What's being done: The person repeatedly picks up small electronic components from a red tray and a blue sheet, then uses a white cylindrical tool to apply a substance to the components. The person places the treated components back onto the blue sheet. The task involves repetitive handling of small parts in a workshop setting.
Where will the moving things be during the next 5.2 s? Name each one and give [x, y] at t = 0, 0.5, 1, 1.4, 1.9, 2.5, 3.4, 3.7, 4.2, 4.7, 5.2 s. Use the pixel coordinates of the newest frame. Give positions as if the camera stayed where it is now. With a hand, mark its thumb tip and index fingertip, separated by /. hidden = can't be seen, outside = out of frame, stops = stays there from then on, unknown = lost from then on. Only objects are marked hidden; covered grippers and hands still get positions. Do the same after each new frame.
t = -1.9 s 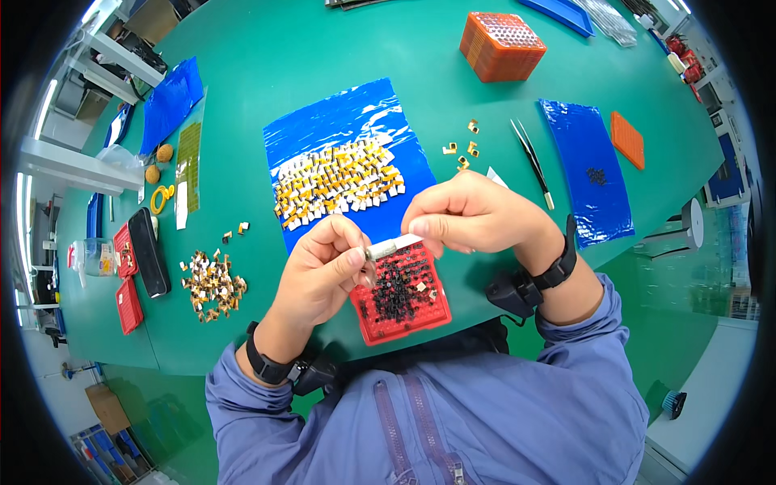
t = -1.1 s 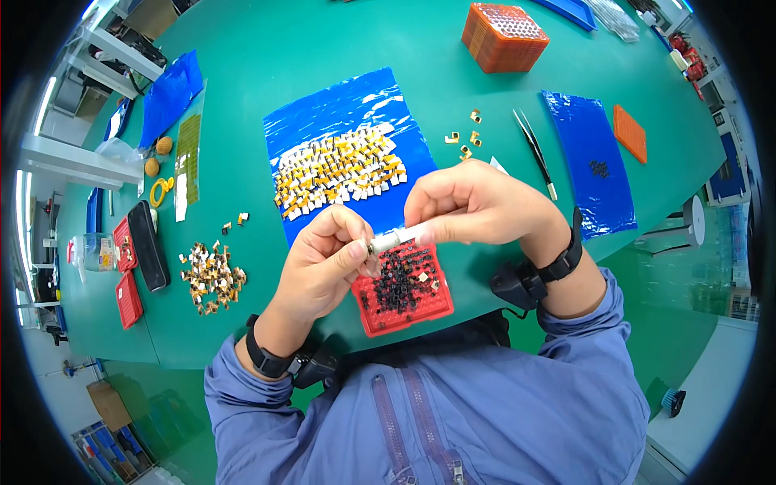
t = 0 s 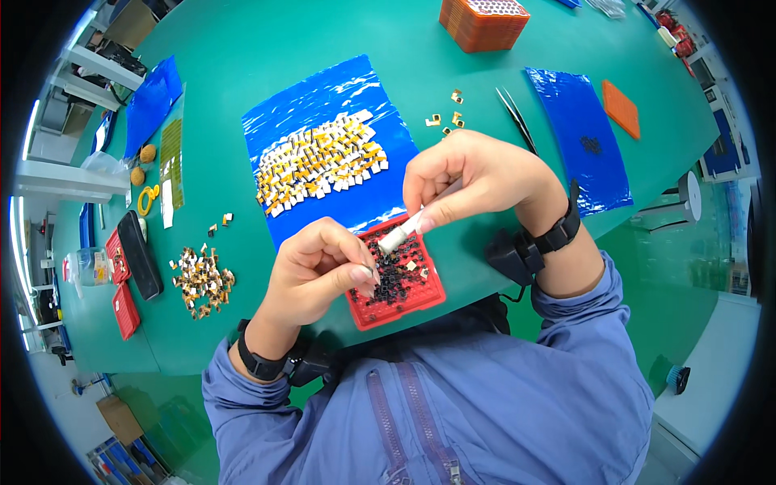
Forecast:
white cylindrical tool: [410, 226] [405, 200] [404, 201] [403, 197] [399, 189] [405, 184] [402, 193] [399, 213] [383, 209] [388, 212] [388, 216]
small gold and white electronic component: [375, 276] [386, 297] [386, 305] [345, 246] [312, 196] hidden hidden hidden hidden hidden hidden
small gold and white electronic component: hidden hidden hidden hidden hidden hidden [199, 245] [229, 249] [338, 216] [348, 232] [349, 235]
left hand: [365, 269]/[356, 263] [375, 301]/[374, 300] [373, 315]/[375, 308] [328, 235]/[324, 230] [306, 199]/[299, 196] [305, 189]/[295, 178] [195, 247]/[190, 252] [220, 257]/[222, 253] [317, 210]/[333, 207] [333, 225]/[333, 227] [335, 232]/[336, 229]
right hand: [421, 232]/[420, 219] [415, 208]/[416, 197] [415, 207]/[416, 196] [414, 203]/[418, 193] [413, 196]/[414, 186] [418, 186]/[418, 179] [415, 194]/[416, 186] [410, 217]/[412, 208] [394, 208]/[397, 212] [395, 219]/[396, 212] [395, 219]/[401, 214]

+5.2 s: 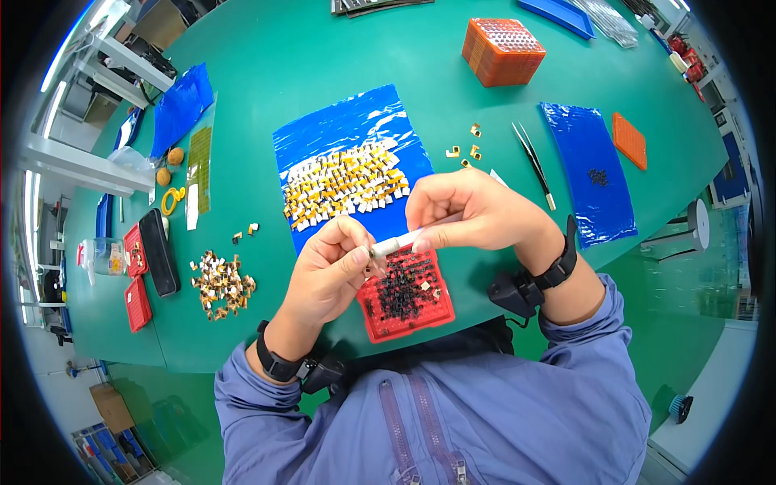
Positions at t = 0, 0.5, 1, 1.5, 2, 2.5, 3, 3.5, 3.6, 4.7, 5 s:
white cylindrical tool: [407, 239] [411, 239] [413, 241] [423, 254] [419, 230] [420, 226] [425, 218] [422, 219] [423, 219] [398, 238] [400, 248]
small gold and white electronic component: [371, 253] [375, 256] [377, 258] [394, 277] [325, 218] [339, 217] hidden hidden hidden hidden hidden
small gold and white electronic component: hidden hidden hidden hidden hidden hidden hidden hidden hidden [355, 244] [366, 259]
left hand: [359, 249]/[360, 247] [365, 253]/[362, 253] [368, 257]/[365, 254] [382, 271]/[376, 267] [319, 220]/[315, 214] [329, 219]/[328, 213] [262, 218]/[255, 211] [239, 264]/[235, 259] [239, 262]/[235, 258] [343, 235]/[351, 236] [352, 248]/[353, 247]
right hand: [414, 242]/[419, 237] [421, 242]/[423, 238] [423, 239]/[425, 238] [435, 257]/[433, 246] [430, 236]/[434, 224] [432, 230]/[434, 219] [433, 221]/[435, 214] [431, 222]/[436, 216] [431, 222]/[436, 216] [410, 242]/[407, 242] [408, 245]/[407, 250]

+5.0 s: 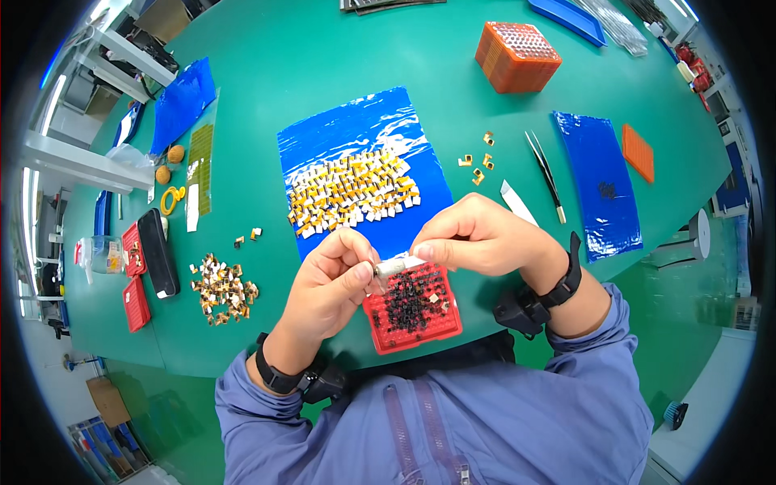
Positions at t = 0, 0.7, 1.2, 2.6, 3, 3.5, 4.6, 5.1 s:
white cylindrical tool: [411, 261] [413, 260] [414, 260] [435, 272] [435, 242] [432, 241] [435, 232] [432, 234]
small gold and white electronic component: [376, 272] [382, 273] [377, 273] [393, 302] [407, 315] [406, 317] [333, 225] hidden
left hand: [362, 260]/[362, 258] [372, 271]/[371, 267] [367, 265]/[365, 267] [387, 295]/[380, 290] [399, 319]/[397, 318] [396, 318]/[395, 318] [323, 220]/[313, 208] [235, 266]/[227, 260]
right hand: [419, 258]/[417, 262] [420, 267]/[423, 261] [420, 261]/[427, 264] [446, 281]/[444, 265] [444, 252]/[445, 238] [443, 248]/[445, 237] [444, 237]/[446, 228] [442, 236]/[445, 229]

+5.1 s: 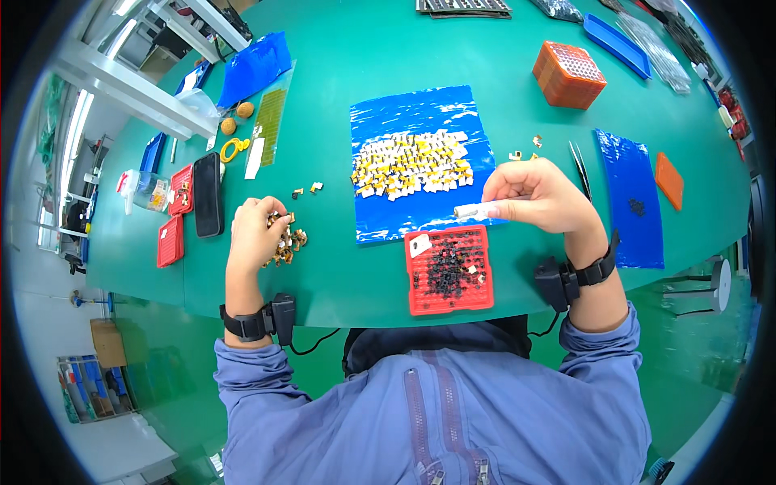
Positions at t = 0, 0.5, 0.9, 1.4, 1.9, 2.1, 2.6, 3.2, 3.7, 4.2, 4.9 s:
white cylindrical tool: [481, 209] [479, 213] [468, 221] [459, 222] [456, 225] [463, 225] [464, 231] [472, 235] [484, 216] [475, 196] [474, 197]
small gold and white electronic component: [290, 217] [307, 204] [433, 228] [428, 221] [424, 228] [429, 230] [433, 235] [440, 242] [446, 259] [452, 275] [370, 192]
left hand: [286, 217]/[279, 211] [299, 205]/[301, 202] [424, 217]/[428, 218] [413, 213]/[425, 208] [411, 220]/[412, 220] [418, 225]/[416, 221] [424, 230]/[421, 228] [432, 238]/[426, 235] [447, 266]/[444, 261] [434, 287]/[442, 277] [367, 195]/[366, 187]
right hand: [490, 211]/[493, 207] [488, 216]/[489, 210] [477, 231]/[478, 226] [468, 226]/[466, 226] [464, 223]/[471, 233] [467, 218]/[469, 226] [474, 232]/[481, 234] [477, 236]/[472, 238] [486, 229]/[489, 219] [478, 207]/[486, 204] [481, 209]/[488, 202]

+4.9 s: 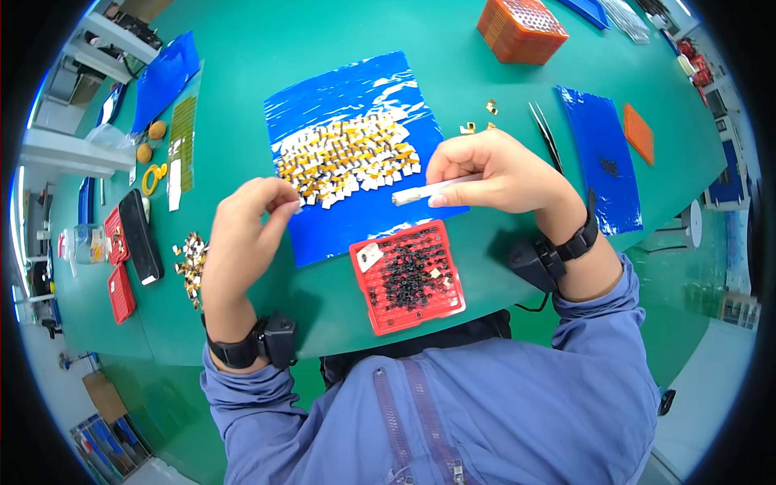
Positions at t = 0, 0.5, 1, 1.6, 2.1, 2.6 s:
white cylindrical tool: [426, 190] [430, 191] [432, 186] [423, 194] [411, 225] [408, 230]
small gold and white electronic component: [299, 204] [328, 201] hidden hidden hidden hidden
left hand: [297, 208]/[294, 199] [318, 202]/[315, 197] [226, 208]/[218, 197] [227, 255]/[222, 257] [348, 242]/[348, 238] [358, 238]/[358, 231]
right hand: [436, 205]/[443, 193] [437, 200]/[444, 192] [438, 197]/[443, 189] [434, 205]/[439, 196] [427, 233]/[423, 230] [423, 229]/[420, 233]

